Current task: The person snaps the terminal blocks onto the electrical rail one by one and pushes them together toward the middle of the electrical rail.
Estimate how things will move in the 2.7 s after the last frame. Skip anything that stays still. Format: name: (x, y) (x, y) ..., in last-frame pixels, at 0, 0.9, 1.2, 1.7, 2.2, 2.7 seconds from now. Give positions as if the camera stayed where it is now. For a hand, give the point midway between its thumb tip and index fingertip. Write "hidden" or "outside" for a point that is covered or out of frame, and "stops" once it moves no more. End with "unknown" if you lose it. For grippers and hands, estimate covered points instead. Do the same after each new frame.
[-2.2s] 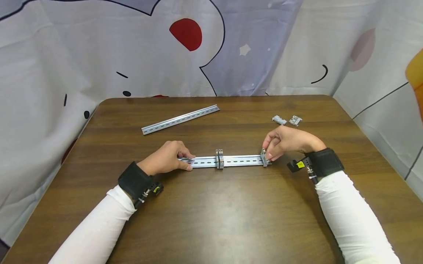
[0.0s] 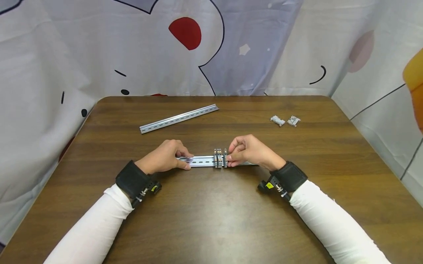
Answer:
metal rail with terminal block cluster: (223, 161) (222, 162) (223, 161) (223, 161) (224, 161) (219, 146)
gray terminal block: (225, 158) (222, 159) (222, 158) (222, 158) (222, 158) (218, 144)
left hand: (191, 162) (191, 162) (191, 162) (191, 162) (191, 162) (189, 148)
right hand: (227, 156) (222, 158) (223, 157) (234, 151) (245, 157) (241, 145)

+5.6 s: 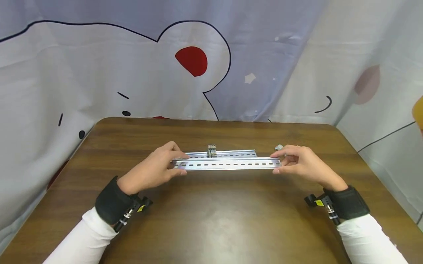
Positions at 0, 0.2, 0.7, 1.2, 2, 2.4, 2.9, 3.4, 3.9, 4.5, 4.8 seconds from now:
slotted metal rail: (227, 164) (232, 174) (233, 184) stops
gray terminal block: (279, 147) (279, 147) (279, 147) (279, 147) (279, 147) (281, 149) (282, 156) (285, 167) (290, 176) (282, 182) (280, 183)
left hand: (186, 165) (192, 173) (195, 185) stops
right hand: (269, 165) (273, 174) (272, 183) (271, 184) (285, 157) (275, 149) (278, 155) (280, 163) (286, 172) (276, 176) (275, 177)

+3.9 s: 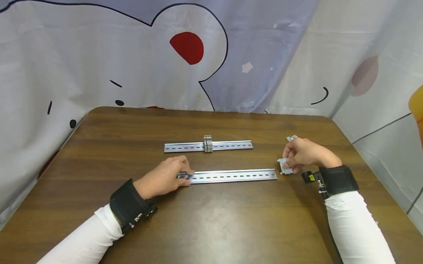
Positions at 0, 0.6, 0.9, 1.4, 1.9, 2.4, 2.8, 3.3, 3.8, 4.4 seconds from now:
gray terminal block: (286, 166) (277, 173) (276, 174) (274, 174) (274, 174) (273, 174) (273, 171) (266, 172) (239, 174) (222, 174)
right hand: (281, 163) (272, 167) (270, 168) (269, 168) (270, 167) (269, 167) (271, 167) (265, 168) (239, 169) (221, 170)

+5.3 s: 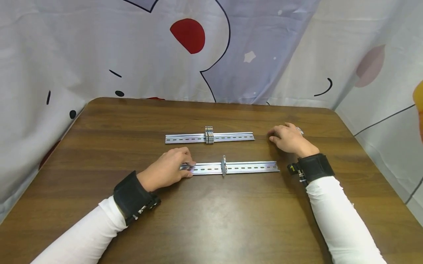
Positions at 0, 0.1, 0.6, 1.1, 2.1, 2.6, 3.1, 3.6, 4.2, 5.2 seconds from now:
gray terminal block: (299, 131) (299, 132) (299, 135) (298, 138) (296, 156) (287, 166) (281, 165) (276, 165) (274, 166) (254, 164)
right hand: (266, 135) (270, 132) (294, 133) (294, 138) (293, 155) (282, 164) (274, 163) (272, 162) (267, 161) (251, 164)

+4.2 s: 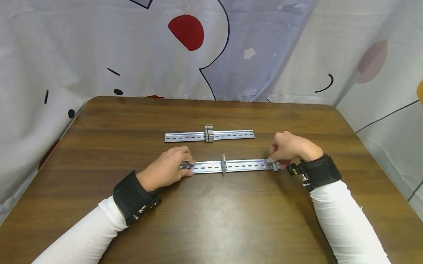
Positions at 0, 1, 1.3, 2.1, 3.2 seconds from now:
gray terminal block: (275, 164) (254, 162) (250, 162) (225, 163) (225, 161)
right hand: (268, 160) (252, 162) (247, 162) (224, 161) (218, 164)

